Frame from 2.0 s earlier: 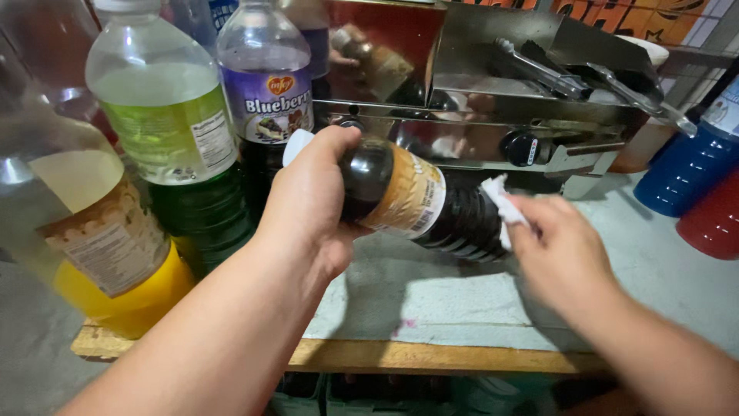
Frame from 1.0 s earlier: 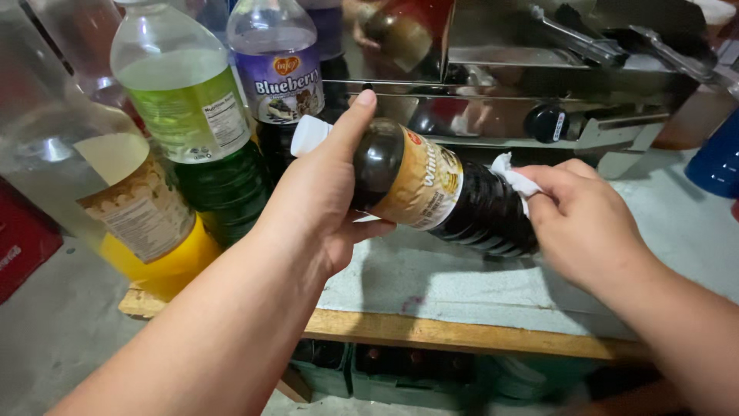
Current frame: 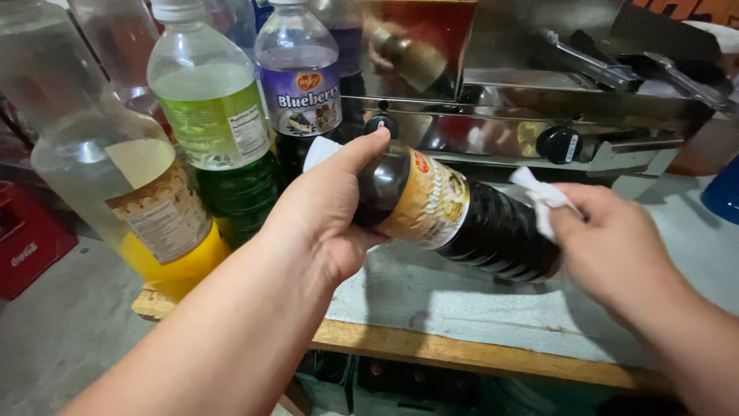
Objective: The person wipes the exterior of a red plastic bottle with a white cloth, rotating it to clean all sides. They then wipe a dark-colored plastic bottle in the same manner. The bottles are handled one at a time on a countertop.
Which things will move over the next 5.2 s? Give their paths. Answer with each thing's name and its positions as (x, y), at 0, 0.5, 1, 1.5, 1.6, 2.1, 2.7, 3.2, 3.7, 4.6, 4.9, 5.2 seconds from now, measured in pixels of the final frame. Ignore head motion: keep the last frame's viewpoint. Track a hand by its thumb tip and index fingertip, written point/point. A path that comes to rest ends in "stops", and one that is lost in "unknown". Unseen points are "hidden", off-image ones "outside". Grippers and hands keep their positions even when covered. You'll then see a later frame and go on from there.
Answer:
dark syrup bottle with tan label: (445, 209) (429, 202) (437, 207) (432, 204) (429, 202) (441, 207) (439, 207) (430, 208) (437, 205) (449, 213) (469, 201) (470, 204)
white cloth: (543, 199) (486, 184) (488, 178) (504, 198) (512, 224) (541, 205) (558, 236) (549, 252) (569, 233) (588, 255) (574, 207) (578, 223)
left hand: (380, 125)/(388, 153) (353, 119)/(369, 150) (365, 125)/(378, 139) (365, 119)/(379, 134) (362, 120)/(375, 137) (374, 122)/(384, 133) (371, 126)/(384, 134) (364, 131)/(373, 139) (367, 125)/(377, 133) (376, 115)/(410, 158) (403, 128)/(428, 147) (410, 134)/(434, 148)
right hand: (547, 212)/(537, 199) (505, 226)/(483, 190) (503, 178)/(487, 171) (521, 228)/(510, 197) (520, 256)/(507, 209) (537, 193)/(521, 192) (546, 210)/(540, 205) (567, 286)/(550, 248) (563, 224)/(560, 213) (574, 226)/(562, 235) (565, 203)/(568, 202) (574, 208)/(576, 200)

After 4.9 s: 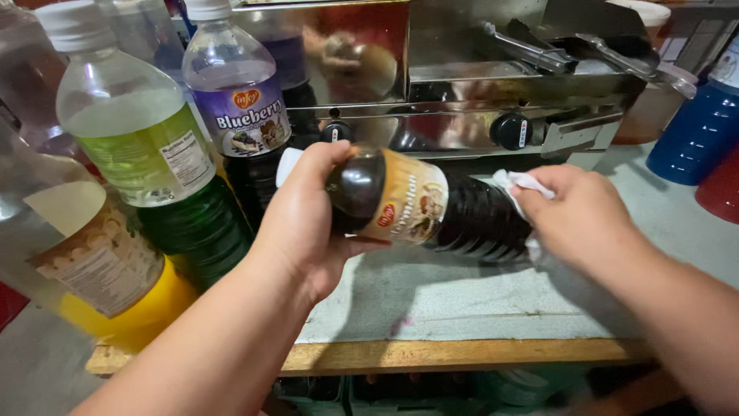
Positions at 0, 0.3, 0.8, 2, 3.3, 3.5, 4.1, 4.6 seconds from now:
dark syrup bottle with tan label: (418, 206) (418, 209) (416, 218) (410, 208) (433, 213) (435, 212) (416, 215) (422, 210)
white cloth: (523, 194) (529, 210) (499, 201) (482, 232) (524, 204) (541, 194) (557, 253) (548, 221)
left hand: (339, 142)/(370, 156) (344, 148)/(375, 158) (338, 157)/(352, 166) (339, 144)/(355, 154) (360, 136)/(381, 143) (358, 141)/(377, 144) (341, 152)/(359, 160) (359, 139)/(374, 167)
right hand: (514, 192)/(518, 189) (522, 196)/(524, 188) (483, 182)/(477, 175) (491, 245)/(481, 232) (527, 200)/(522, 183) (526, 187)/(523, 180) (563, 243)/(564, 234) (537, 207)/(535, 201)

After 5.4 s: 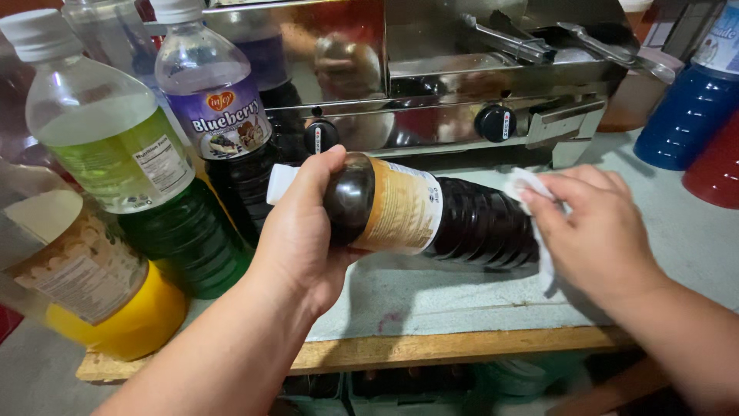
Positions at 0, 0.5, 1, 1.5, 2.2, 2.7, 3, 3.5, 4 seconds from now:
dark syrup bottle with tan label: (416, 213) (426, 219) (438, 220) (421, 216) (434, 215) (440, 203) (434, 205) (439, 204) (408, 209)
white cloth: (531, 208) (568, 201) (485, 174) (469, 230) (474, 170) (538, 181) (542, 212) (494, 164) (545, 218)
left hand: (333, 144)/(356, 162) (344, 160)/(368, 173) (372, 158)/(386, 167) (351, 146)/(370, 163) (367, 136)/(403, 166) (366, 150)/(387, 139) (362, 156)/(378, 152) (370, 160)/(382, 147) (329, 148)/(364, 164)
right hand: (526, 199)/(533, 184) (566, 192)/(567, 188) (486, 183)/(488, 171) (478, 259)/(474, 230) (486, 198)/(478, 173) (552, 199)/(552, 179) (547, 215)/(544, 202) (509, 180)/(505, 167) (559, 210)/(544, 204)

